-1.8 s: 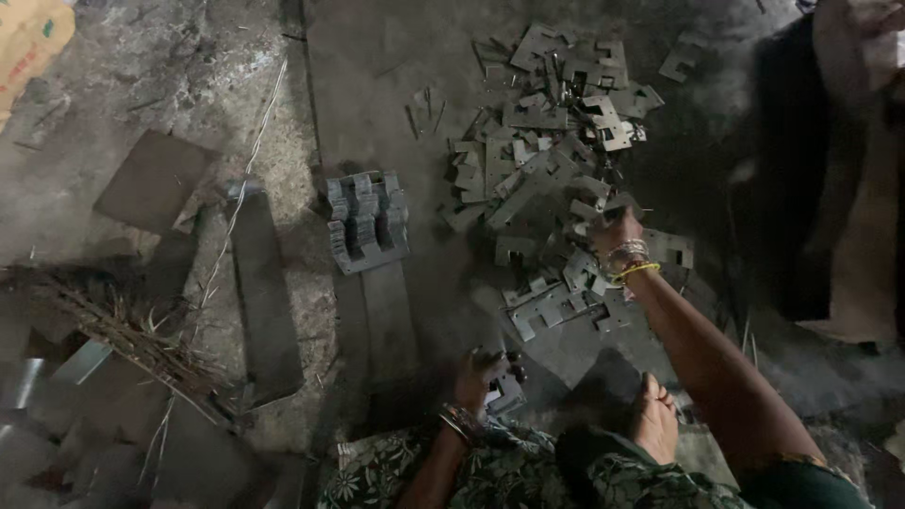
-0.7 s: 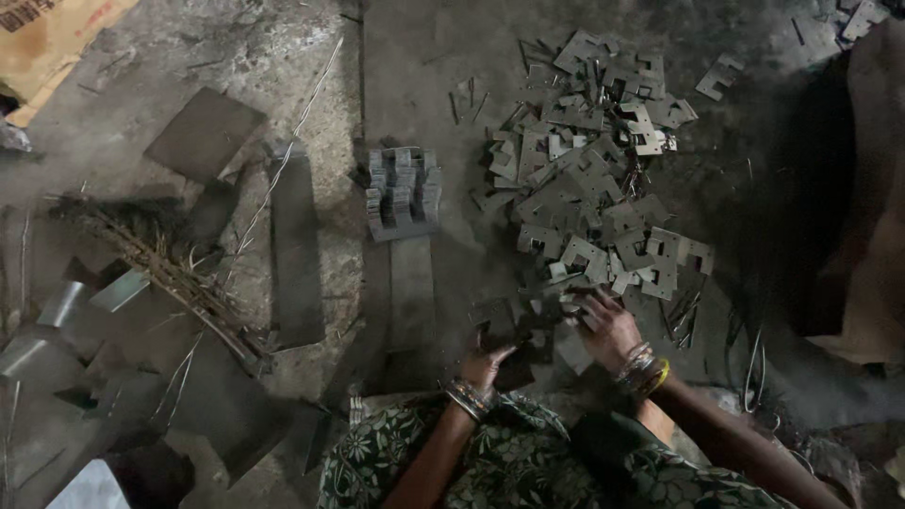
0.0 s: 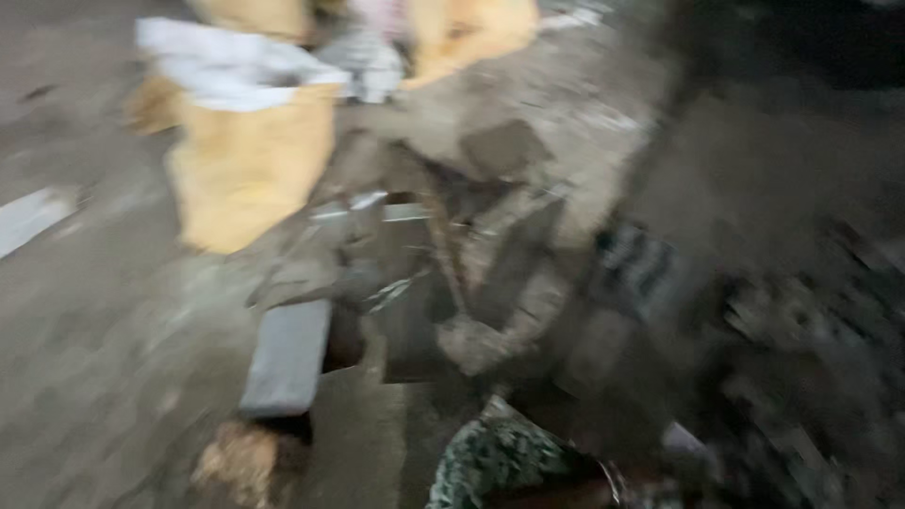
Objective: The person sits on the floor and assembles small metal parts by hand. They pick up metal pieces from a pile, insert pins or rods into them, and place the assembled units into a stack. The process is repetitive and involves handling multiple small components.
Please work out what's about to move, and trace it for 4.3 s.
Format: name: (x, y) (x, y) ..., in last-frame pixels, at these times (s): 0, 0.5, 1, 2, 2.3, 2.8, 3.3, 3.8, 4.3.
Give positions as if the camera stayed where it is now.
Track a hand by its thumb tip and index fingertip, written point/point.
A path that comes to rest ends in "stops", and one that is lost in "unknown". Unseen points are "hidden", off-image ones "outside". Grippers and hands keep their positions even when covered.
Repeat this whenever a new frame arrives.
handful of E-shaped metal plates: (631, 432) (630, 403) (623, 399) (628, 459) (640, 454) (640, 476) (644, 450) stops
grey E-shaped metal plate: (757, 406) (757, 406) (757, 406) (757, 406) (757, 406) (755, 396) (750, 406) (681, 430) hidden
left hand: (685, 479)/(672, 434) (644, 438)/(638, 401) (597, 414)/(596, 382) (631, 436)/(641, 428) (637, 438)/(630, 429) (637, 433)/(644, 436) (638, 433)/(650, 432) (653, 440)/(656, 424) (641, 433)/(644, 421)

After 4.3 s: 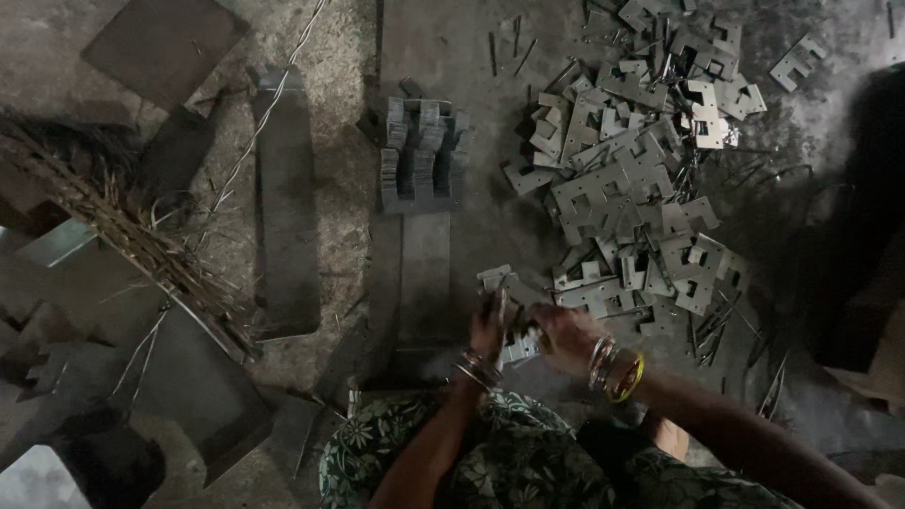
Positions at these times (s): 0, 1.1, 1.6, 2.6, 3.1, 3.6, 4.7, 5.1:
left hand: (500, 301)/(499, 284) (489, 301)/(482, 287) (496, 294)/(510, 292) (497, 305)/(500, 289) (491, 311)/(496, 303) (496, 314)/(502, 308) (495, 297)/(519, 296) (500, 295)/(528, 293)
right hand: (547, 329)/(538, 311) (601, 299)/(586, 266) (576, 308)/(566, 289) (658, 286)/(671, 253) (655, 276)/(668, 218) (619, 244)/(610, 221) (604, 305)/(588, 287) (593, 269)/(590, 229)

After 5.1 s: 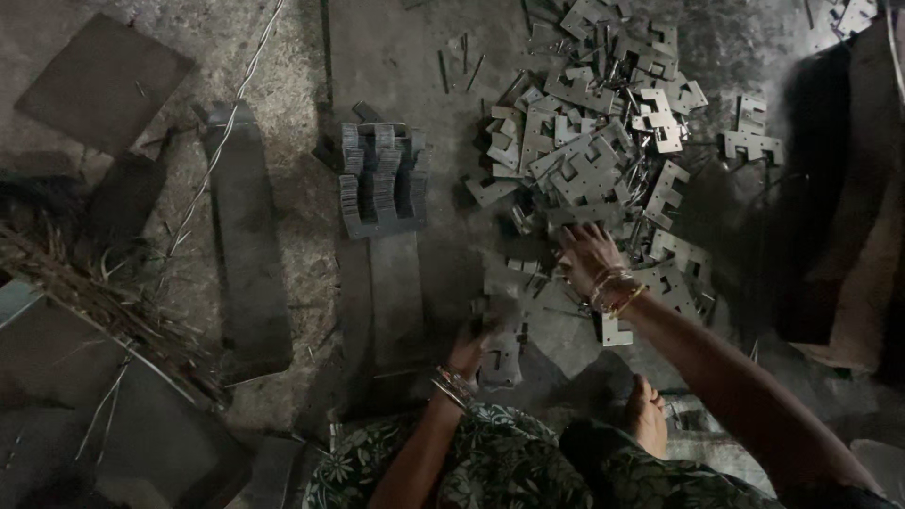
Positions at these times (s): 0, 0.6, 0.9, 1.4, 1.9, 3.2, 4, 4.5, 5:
handful of E-shaped metal plates: (498, 339) (487, 325) (485, 324) (485, 323) (482, 321) (488, 323) (497, 341) (494, 332) (496, 346)
left hand: (476, 305)/(501, 301) (453, 308)/(454, 296) (440, 314)/(454, 295) (452, 306)/(457, 294) (465, 304)/(476, 293) (451, 316)/(475, 292) (465, 314)/(496, 315) (476, 323)/(485, 316) (480, 327)/(490, 315)
right hand: (563, 269)/(556, 231) (556, 282)/(556, 237) (556, 283)/(558, 233) (563, 280)/(554, 233) (545, 278)/(543, 250) (615, 342)/(630, 307) (624, 331)/(623, 310) (638, 311)/(610, 288) (639, 291)/(648, 258)

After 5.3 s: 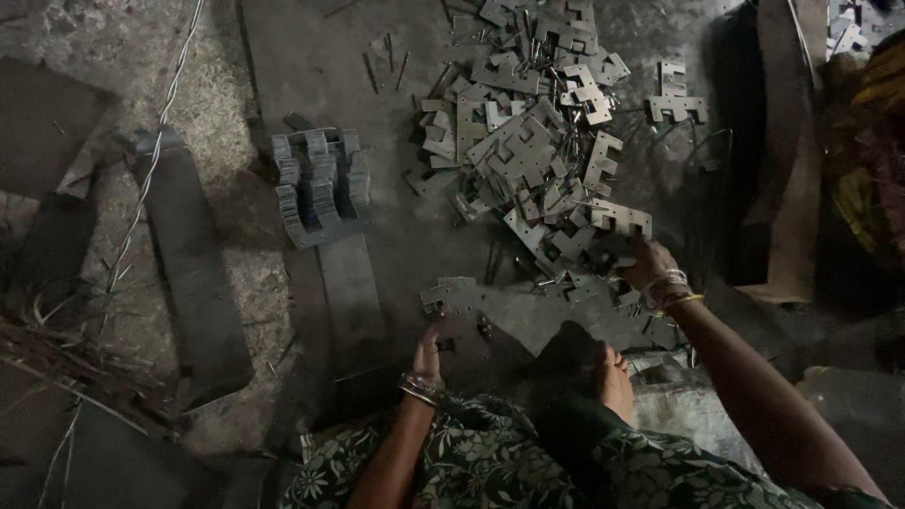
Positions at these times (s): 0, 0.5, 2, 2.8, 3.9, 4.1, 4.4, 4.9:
left hand: (439, 313)/(453, 297) (434, 311)/(449, 295) (445, 313)/(464, 307) (427, 311)/(455, 299) (440, 310)/(458, 302) (434, 312)/(450, 298) (421, 320)/(431, 294) (427, 313)/(436, 300)
right hand: (616, 269)/(629, 241) (578, 281)/(569, 262) (563, 265)/(552, 256) (528, 283)/(514, 274) (581, 271)/(580, 250) (581, 279)/(582, 269) (581, 270)/(568, 250) (579, 279)/(569, 259)

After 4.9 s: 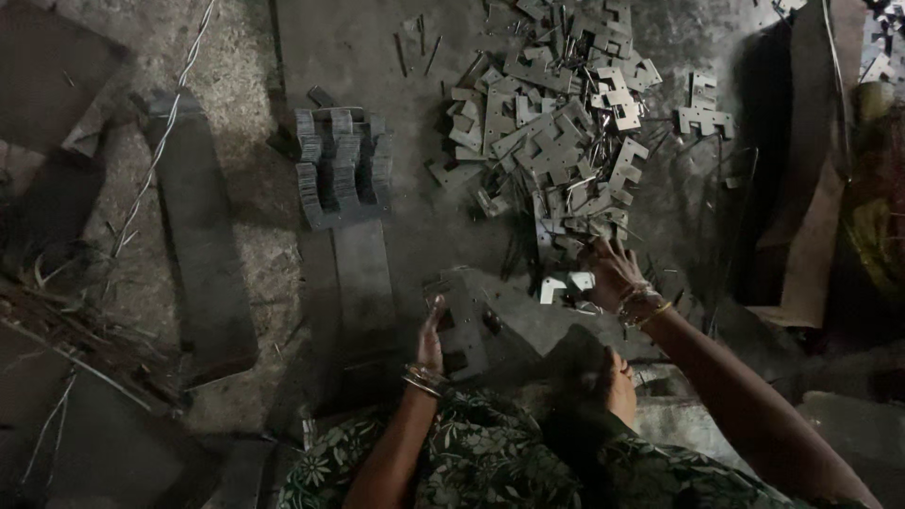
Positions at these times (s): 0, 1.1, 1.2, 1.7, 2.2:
left hand: (435, 304)/(443, 291) (448, 321)/(472, 298) (448, 321)/(472, 297) (448, 320)/(471, 292) (443, 311)/(466, 293)
right hand: (590, 283)/(582, 262) (605, 267)/(618, 239) (599, 268)/(612, 240) (629, 266)/(639, 262) (675, 315)/(690, 309)

